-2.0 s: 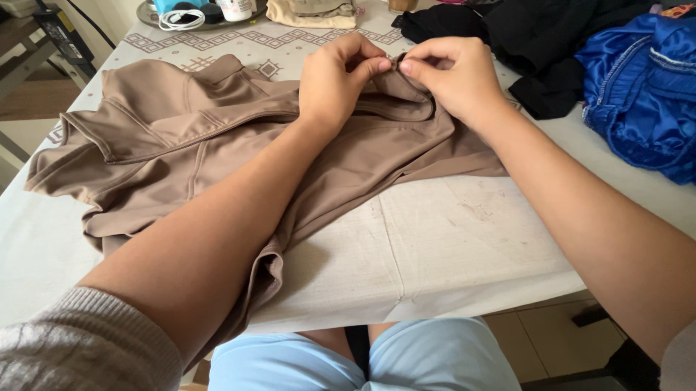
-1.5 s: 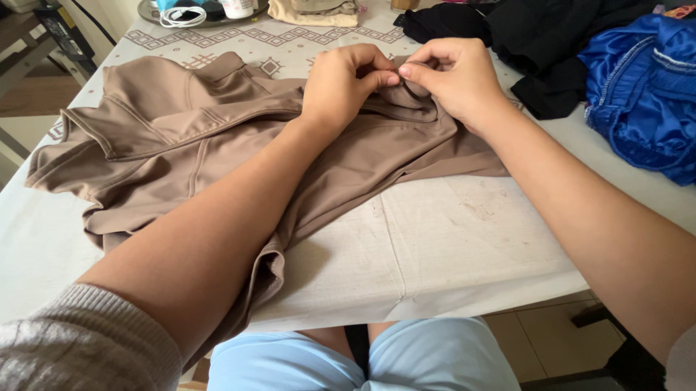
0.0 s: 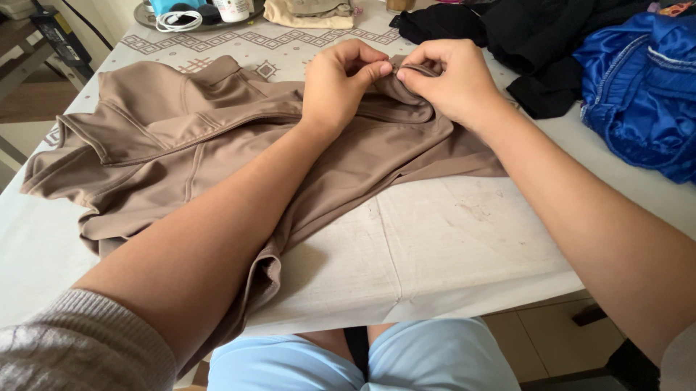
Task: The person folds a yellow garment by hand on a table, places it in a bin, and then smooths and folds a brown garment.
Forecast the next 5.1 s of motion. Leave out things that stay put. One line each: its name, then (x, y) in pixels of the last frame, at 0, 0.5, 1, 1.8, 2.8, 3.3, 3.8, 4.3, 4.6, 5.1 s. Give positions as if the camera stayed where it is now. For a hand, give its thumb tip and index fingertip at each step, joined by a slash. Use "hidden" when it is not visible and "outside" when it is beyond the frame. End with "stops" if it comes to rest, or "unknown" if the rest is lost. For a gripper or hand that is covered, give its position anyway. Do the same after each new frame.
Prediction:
right hand: (402, 74)/(404, 72) (401, 73)/(403, 74) (400, 67)/(405, 67) (404, 56)/(403, 55) (403, 74)/(401, 66) (401, 79)/(402, 78) (400, 75)/(400, 79) (399, 72)/(404, 78) (402, 65)/(407, 72) (408, 54)/(413, 62)

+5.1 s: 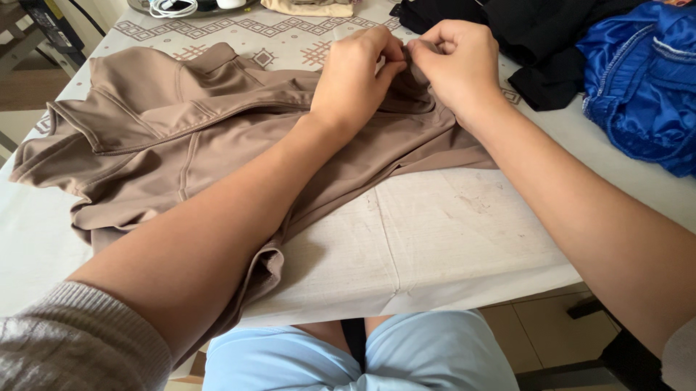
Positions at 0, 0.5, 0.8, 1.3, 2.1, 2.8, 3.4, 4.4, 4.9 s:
left hand: (399, 63)/(392, 56) (398, 61)/(389, 54) (399, 61)/(390, 52) (400, 59)/(391, 47) (405, 59)/(402, 50) (405, 54)/(398, 55) (422, 56)/(420, 49) (406, 41)/(390, 63) (407, 61)/(392, 72)
right hand: (410, 44)/(415, 53) (409, 44)/(415, 53) (412, 42)/(416, 50) (413, 39)/(417, 49) (419, 32)/(424, 42) (411, 35)/(414, 53) (435, 15)/(440, 37) (415, 33)/(420, 41) (410, 42)/(414, 53)

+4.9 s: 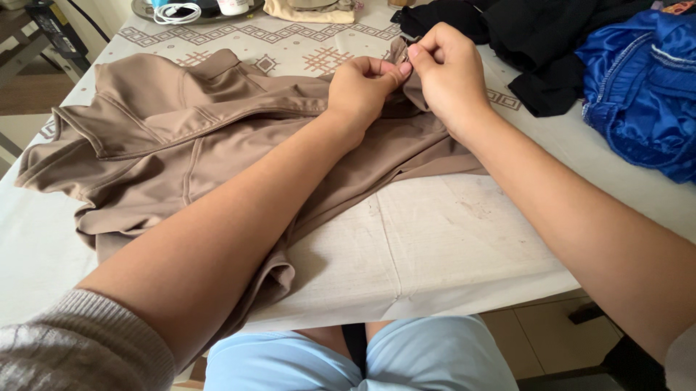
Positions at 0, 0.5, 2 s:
left hand: (409, 66)/(394, 76) (401, 49)/(391, 73) (409, 38)/(418, 56)
right hand: (413, 47)/(416, 58) (411, 46)/(416, 55) (421, 27)/(426, 47)

